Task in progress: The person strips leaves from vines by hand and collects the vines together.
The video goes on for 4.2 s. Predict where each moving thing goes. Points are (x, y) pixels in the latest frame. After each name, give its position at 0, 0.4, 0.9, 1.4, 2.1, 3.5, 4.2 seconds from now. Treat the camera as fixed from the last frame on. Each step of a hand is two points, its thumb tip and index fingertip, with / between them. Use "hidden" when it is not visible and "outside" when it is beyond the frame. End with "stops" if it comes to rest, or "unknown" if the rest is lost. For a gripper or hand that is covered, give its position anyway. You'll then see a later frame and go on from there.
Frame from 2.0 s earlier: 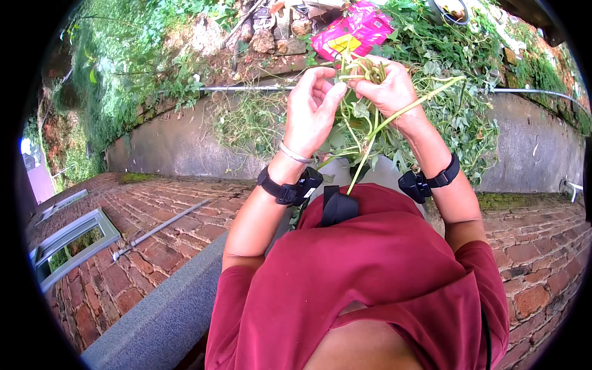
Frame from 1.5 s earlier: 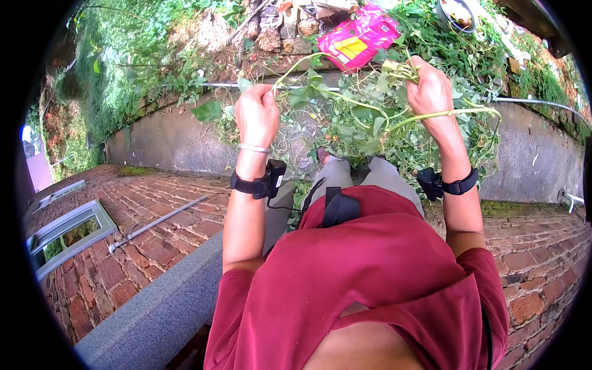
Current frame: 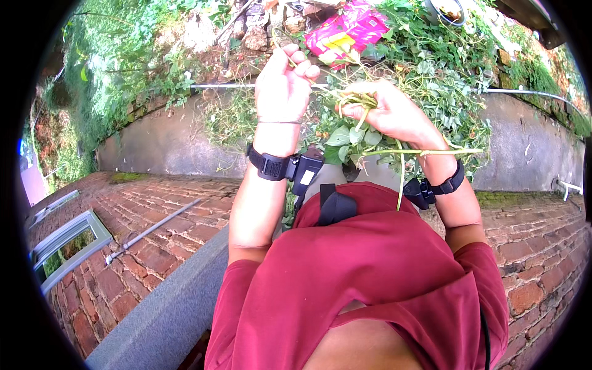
bunch of leafy green stalks: (359, 113) (389, 74) (357, 89) (375, 108) (397, 112) (347, 89) (358, 94)
long green vine: (356, 125) (317, 49) (365, 117) (322, 59) (335, 64) (321, 73) (278, 82)
left hand: (282, 49)/(298, 46) (278, 77)/(294, 78) (343, 125)/(341, 119) (301, 89)/(308, 93) (311, 82)/(313, 91) (330, 103)/(324, 86) (279, 93)/(285, 96)
right hand: (346, 111)/(342, 104) (388, 77)/(380, 74) (345, 57)/(339, 62) (362, 88)/(362, 89) (382, 105)/(383, 99) (320, 70)/(319, 65) (343, 77)/(334, 70)

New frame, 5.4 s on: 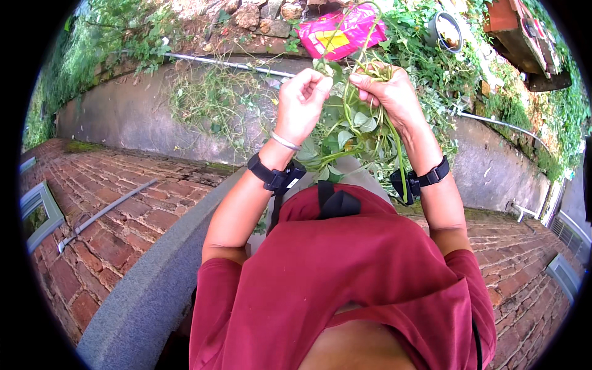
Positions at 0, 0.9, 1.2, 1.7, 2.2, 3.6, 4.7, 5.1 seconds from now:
bunch of leafy green stalks: (375, 104) (357, 108) (354, 114) (364, 143) (382, 102) (334, 139) (396, 140) (407, 159)
long green vine: (326, 79) (305, 88) (319, 93) (350, 144) (322, 138) (284, 93) (104, 138) (200, 154)
left hand: (333, 81)/(333, 82) (308, 83)/(316, 86) (328, 94)/(312, 75) (352, 126)/(341, 135) (314, 146)/(317, 147) (282, 95)/(291, 95) (111, 137)/(118, 132) (217, 136)/(212, 139)
right hand: (352, 80)/(355, 79) (342, 93)/(336, 85) (336, 92)/(336, 86) (347, 125)/(345, 123) (389, 103)/(383, 90) (323, 132)/(321, 128) (399, 125)/(399, 123) (405, 148)/(401, 145)

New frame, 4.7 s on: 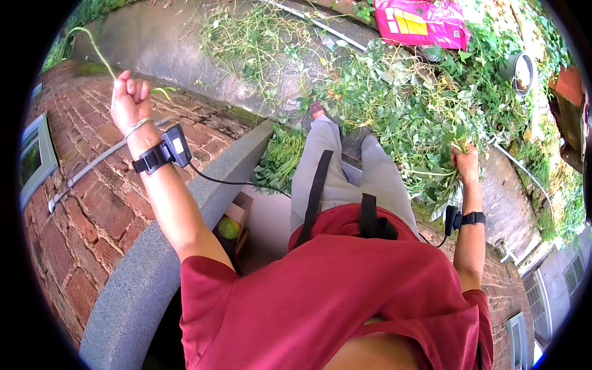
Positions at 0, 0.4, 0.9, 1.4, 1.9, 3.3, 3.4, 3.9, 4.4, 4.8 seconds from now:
bunch of leafy green stalks: (446, 162) (451, 188) (422, 176) (420, 163) (398, 125) (471, 159) (448, 154) (464, 151) (495, 180) (501, 175)
long green vine: (113, 74) (224, 97) (224, 97) (224, 97) (224, 97) (224, 97) hidden hidden hidden hidden
long green vine: hidden hidden (317, 94) (319, 102) (249, 80) (468, 123) (434, 114) (348, 61) (453, 187) (479, 141)
left hand: (120, 79)/(130, 73) (250, 84)/(244, 86) (315, 84)/(315, 86) (319, 109)/(316, 109) (255, 87)/(264, 86) (230, 47)/(214, 46) (333, 58)/(328, 59) (342, 56)/(352, 55) (454, 194)/(448, 187) (468, 185)/(467, 177)
right hand: (455, 149)/(454, 146) (453, 177)/(450, 171) (424, 180)/(422, 174) (424, 164)/(421, 162) (404, 133)/(399, 124) (458, 167)/(462, 174) (440, 174)/(435, 159) (461, 157)/(467, 145) (495, 163)/(503, 156) (507, 169)/(511, 172)

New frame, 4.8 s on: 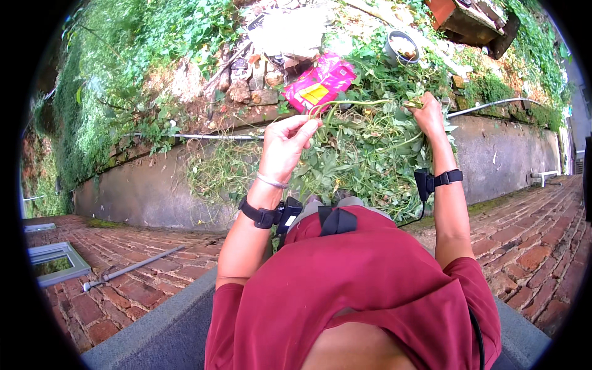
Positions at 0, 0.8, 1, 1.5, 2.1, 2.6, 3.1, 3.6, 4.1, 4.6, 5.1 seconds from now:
bunch of leafy green stalks: (412, 113) (365, 126) (370, 134) (391, 126) (354, 139) (363, 143) (351, 167) (344, 175) (351, 179) (354, 177) (342, 161)
long green vine: (333, 106) (345, 123) (338, 121) (310, 137) (334, 132) (335, 153) (333, 153) (327, 165) (336, 185) (340, 186) (317, 169)
left hand: (317, 123)/(321, 122) (348, 127)/(348, 116) (337, 128)/(338, 122) (313, 111)/(323, 111) (337, 138)/(328, 123) (337, 162)/(337, 168) (333, 154)/(334, 163) (325, 157)/(325, 153) (335, 184)/(336, 191) (342, 188)/(338, 185) (322, 177)/(324, 186)
right hand: (409, 105)/(416, 103) (352, 122)/(349, 107) (356, 121)/(359, 101) (387, 122)/(390, 109) (341, 134)/(350, 110) (353, 137)/(345, 128) (341, 164)/(340, 155) (332, 178)/(331, 169) (344, 183)/(342, 176) (353, 179)/(350, 174) (338, 172)/(334, 166)

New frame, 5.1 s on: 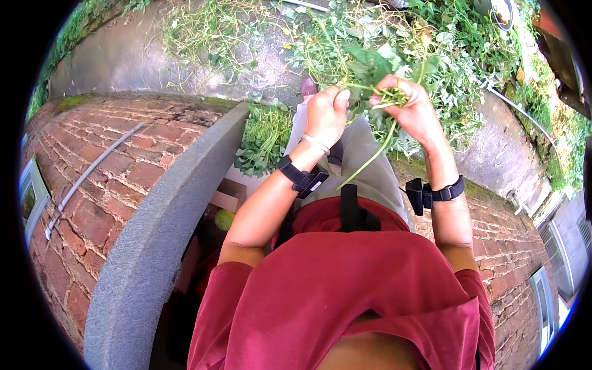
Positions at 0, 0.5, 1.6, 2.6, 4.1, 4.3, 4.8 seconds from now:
bunch of leafy green stalks: (388, 92) (369, 135) (359, 61) (268, 139) hidden hidden hidden
left hand: (346, 93)/(342, 105) (333, 76)/(340, 83) (248, 56)/(213, 38) (277, 155)/(261, 142) (287, 84)/(287, 79) (280, 89)/(280, 81) (256, 100)/(254, 94)
right hand: (375, 104)/(374, 93) (363, 128)/(359, 121) (365, 42)/(365, 38) (371, 87)/(373, 84) (403, 108)/(402, 105) (435, 73)/(435, 71) (428, 75)/(429, 71)

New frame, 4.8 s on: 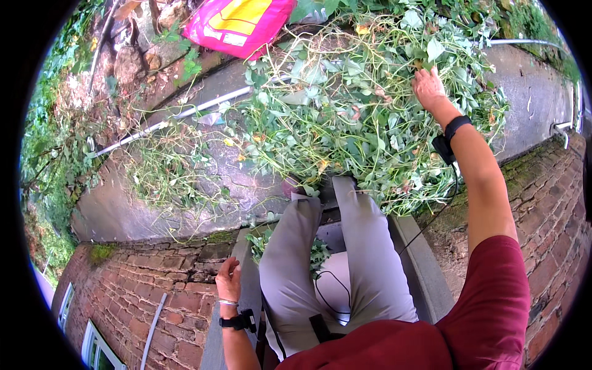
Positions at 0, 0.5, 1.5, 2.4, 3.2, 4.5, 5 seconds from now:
green vine with a yellow leaf: (424, 67) (552, 310) hidden hidden hidden hidden hidden
left hand: (237, 267)/(233, 259) (286, 346)/(285, 331) unknown

